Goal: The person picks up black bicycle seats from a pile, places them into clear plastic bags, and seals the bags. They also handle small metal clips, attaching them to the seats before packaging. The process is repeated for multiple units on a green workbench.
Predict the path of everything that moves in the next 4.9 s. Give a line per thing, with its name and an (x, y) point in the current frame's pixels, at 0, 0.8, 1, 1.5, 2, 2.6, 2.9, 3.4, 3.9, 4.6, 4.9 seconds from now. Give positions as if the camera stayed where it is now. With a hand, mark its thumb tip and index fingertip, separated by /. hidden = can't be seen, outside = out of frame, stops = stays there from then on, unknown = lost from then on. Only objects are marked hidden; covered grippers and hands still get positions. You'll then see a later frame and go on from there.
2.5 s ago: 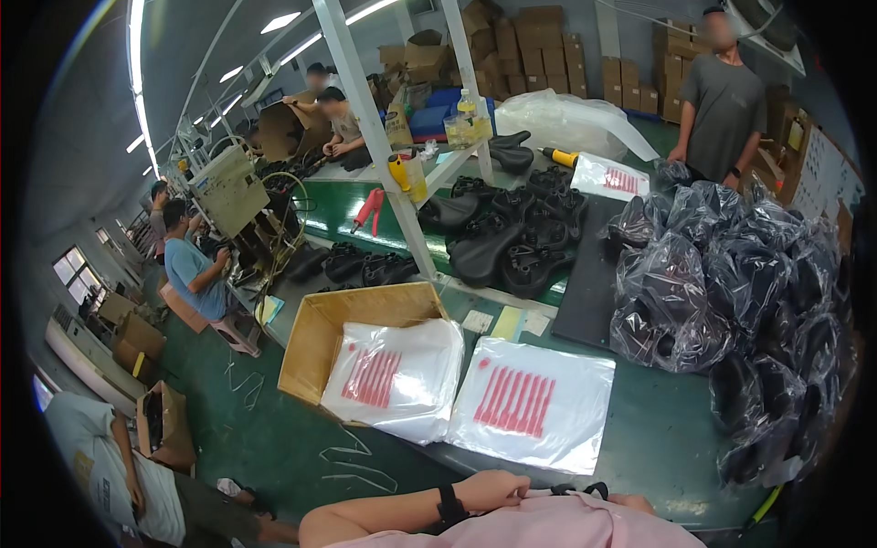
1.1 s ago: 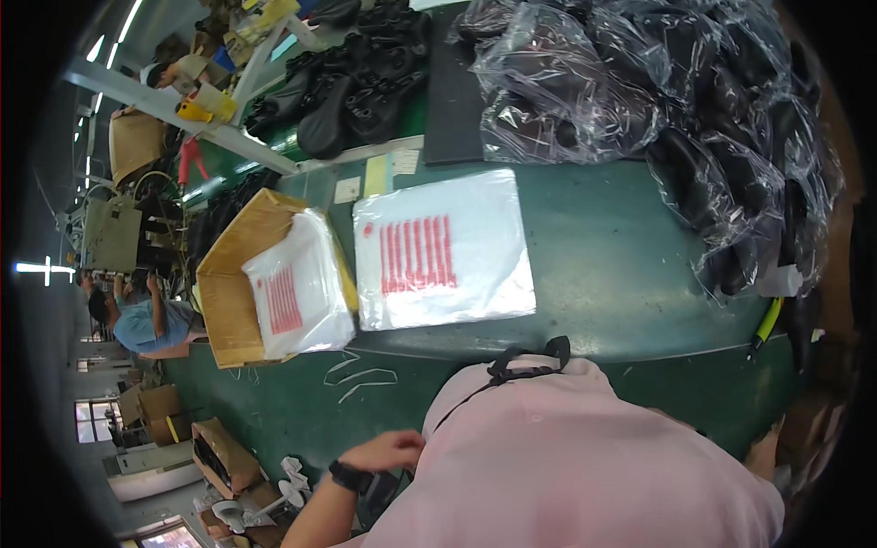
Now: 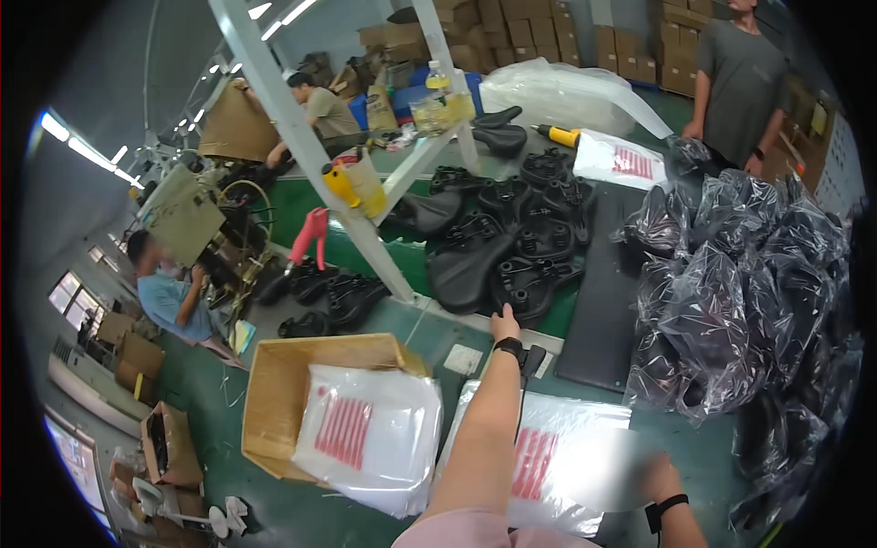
black bicycle seat: (532, 284) (554, 405) (574, 503) (677, 530) (669, 540) (657, 518) (655, 515) (658, 523) (595, 455) (578, 481) (555, 492)
clear plastic bag with red print: (548, 459) (548, 459) (548, 459) (548, 459) (548, 459) (540, 455) (541, 456) (561, 464) (522, 471) (526, 498) (558, 482)
left hand: (493, 305)/(489, 314) (516, 408)/(519, 393) (533, 477)/(536, 462) (646, 542)/(691, 484) (511, 485)/(517, 473) (599, 492)/(600, 472) (588, 478)/(587, 470) (558, 462)/(559, 464) (565, 477)/(564, 477) (511, 449)/(510, 464) (524, 480)/(531, 480)
right hand: (642, 477)/(653, 453) (646, 472)/(670, 424) (609, 537)/(629, 471) (683, 531)/(628, 537) outside/(667, 533) outside/(675, 520) outside/(651, 526) outside/(636, 536) (587, 486)/(583, 468) (593, 521)/(607, 488) (577, 517)/(580, 492)

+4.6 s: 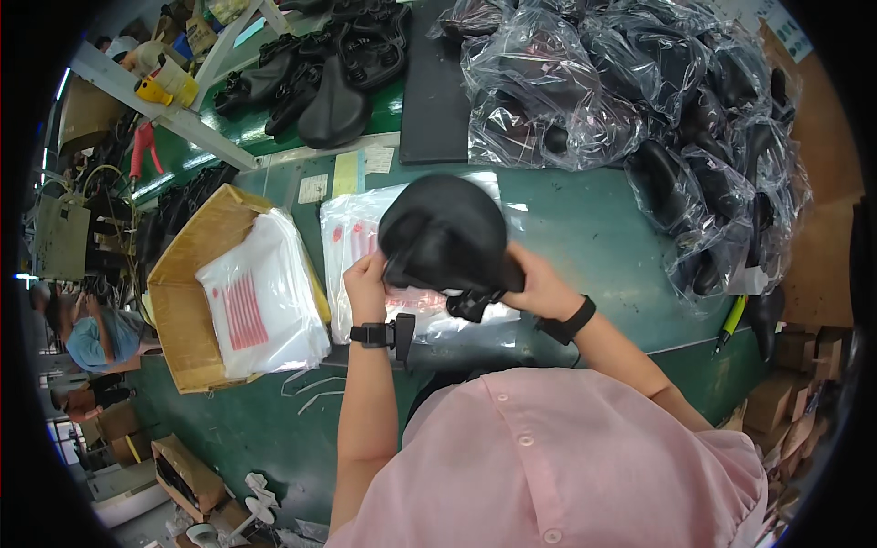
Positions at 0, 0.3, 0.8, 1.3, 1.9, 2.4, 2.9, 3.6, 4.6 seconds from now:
black bicycle seat: (445, 244) (439, 273) (478, 210) (682, 2) (682, 2) hidden hidden hidden hidden
black bicycle seat: (333, 111) (333, 111) (333, 111) (333, 111) (334, 115) (431, 230) (519, 217) (584, 286) (564, 274)
clear plastic bag with red print: (411, 290) (420, 247) (501, 203) (681, 3) (681, 3) hidden hidden hidden hidden
clear plastic bag with red print: hidden hidden (412, 240) (412, 240) (412, 240) (412, 240) (412, 240) (412, 240) (515, 259)
left hand: (380, 252)/(387, 268) (393, 268)/(403, 267) (585, 350)/(593, 331) (340, 181)/(348, 183) (340, 126)/(338, 137) (379, 284)/(368, 232) (545, 285)/(510, 214) (444, 277)/(417, 242) (462, 263)/(457, 271)
right hand: (500, 293)/(494, 251) (488, 300)/(476, 271) (497, 265)/(497, 239) (669, 55)/(674, 50) (556, 298)/(551, 295) (571, 236)/(554, 222) (524, 323)/(504, 295) (611, 330)/(622, 304) (565, 339)/(587, 301)

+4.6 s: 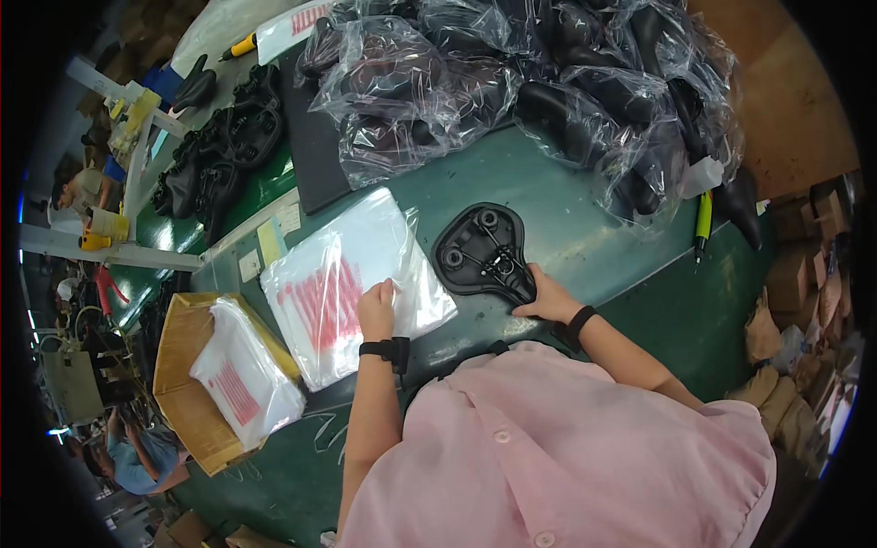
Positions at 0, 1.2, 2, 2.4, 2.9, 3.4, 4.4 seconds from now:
clear plastic bag with red print: (349, 285) (334, 296) (346, 292) (348, 285) (348, 277) (352, 289) (342, 303)
left hand: (389, 283)/(390, 291) (439, 286)/(424, 270) (411, 273)/(412, 285) (403, 289)/(407, 292) (394, 283)/(402, 289) (401, 290)/(402, 291) (440, 388)/(442, 363)
right hand: (516, 315)/(528, 269) (495, 312)/(502, 277) (498, 277)/(493, 282) (499, 292)/(495, 286) (500, 293)/(497, 289) (511, 292)/(512, 285) (484, 298)/(477, 284)

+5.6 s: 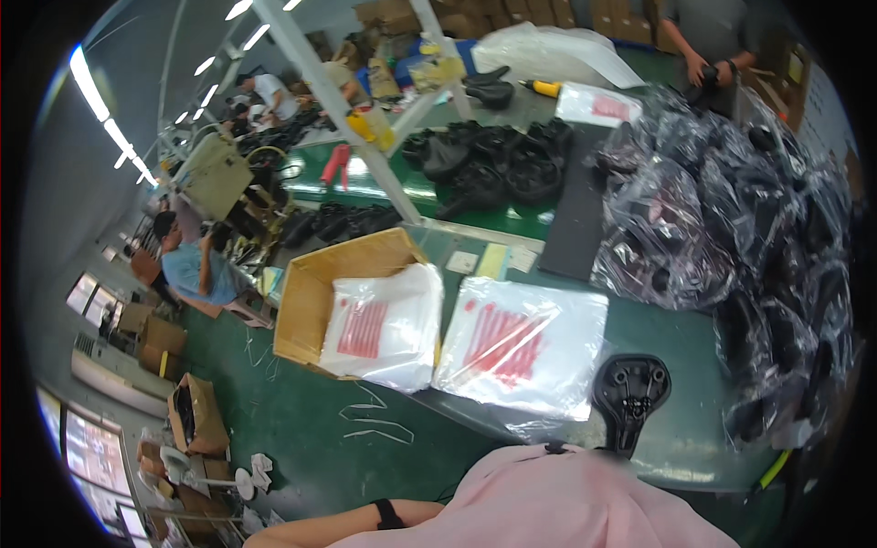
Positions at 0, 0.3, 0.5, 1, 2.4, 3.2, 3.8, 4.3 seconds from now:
black bicycle seat: (630, 395) (630, 395) (630, 395) (630, 395) (630, 395) (624, 375) (636, 373) (584, 339)
clear plastic bag with red print: (521, 349) (521, 349) (521, 349) (521, 349) (521, 349) (522, 344) (530, 341) (503, 346)
left hand: (451, 515)/(459, 520) (444, 514)/(447, 519) (436, 516)/(434, 519) (453, 482)/(444, 484) (451, 485)/(472, 478) (550, 403)/(551, 390) (545, 366)/(541, 373) (582, 376)/(580, 375)
right hand: (620, 445)/(623, 435) (620, 489)/(625, 478) (617, 525)/(623, 514) (608, 532)/(613, 525) (631, 462)/(655, 454) (615, 411)/(609, 404) (630, 412)/(628, 402) (591, 384)/(587, 368)

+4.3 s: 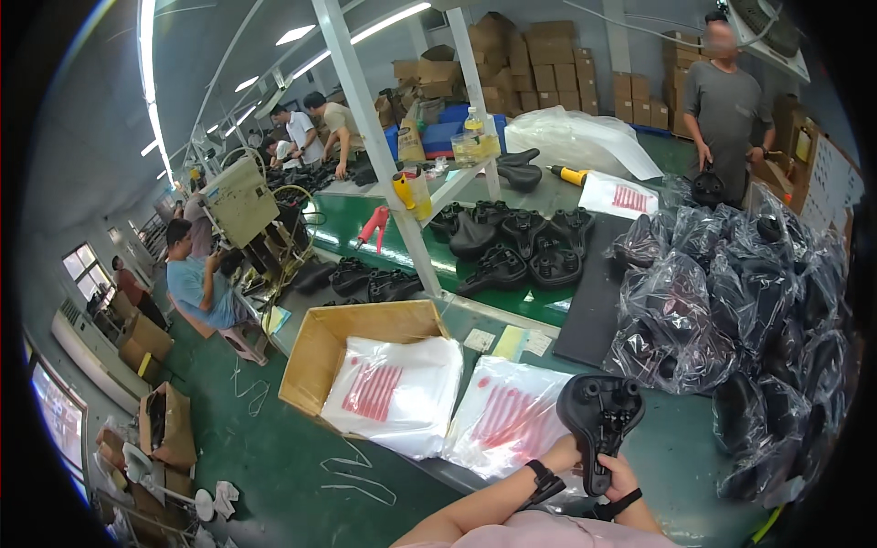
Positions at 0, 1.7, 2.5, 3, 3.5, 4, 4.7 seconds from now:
black bicycle seat: (599, 419) (573, 431) (646, 412) (724, 384) (817, 263) (817, 263) hidden
clear plastic bag with red print: (518, 422) (548, 423) (672, 423) (747, 394) (816, 264) (816, 264) hidden
clear plastic bag with red print: hidden hidden (541, 432) (541, 432) (544, 435) (563, 430) (627, 436)
left hand: (589, 454)/(587, 453) (531, 404)/(542, 401) (649, 528)/(672, 515) (639, 534)/(672, 518) (533, 462)/(542, 436) (557, 447)/(560, 419) (645, 515)/(655, 495)
right hand: (600, 460)/(597, 447) (584, 473)/(593, 447) (626, 453)/(643, 441) (706, 432)/(721, 416) (810, 309)/(796, 298) (802, 462)/(748, 494) (640, 490)/(680, 422)

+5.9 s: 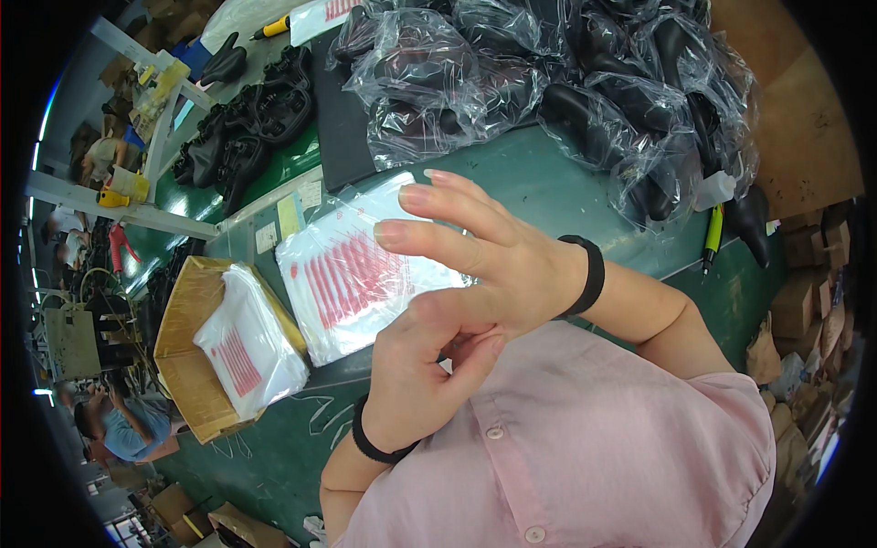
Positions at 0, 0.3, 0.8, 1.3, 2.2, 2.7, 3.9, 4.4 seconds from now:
clear plastic bag with red print: (367, 271) (367, 271) (367, 271) (367, 271) (382, 265) (362, 260) (369, 269) (367, 244)
left hand: (492, 344)/(487, 321) (496, 350)/(488, 327) (481, 315)/(485, 307) (378, 241)/(393, 272) (403, 296)/(383, 270) (380, 278)/(363, 251) (386, 312)/(369, 282) (300, 180)/(298, 171)
right hand: (436, 330)/(414, 307) (439, 334)/(416, 324) (435, 325)/(398, 298) (451, 277)/(433, 237) (492, 250)/(486, 230) (469, 266)/(455, 236) (453, 270)/(429, 243) (493, 225)/(500, 176)

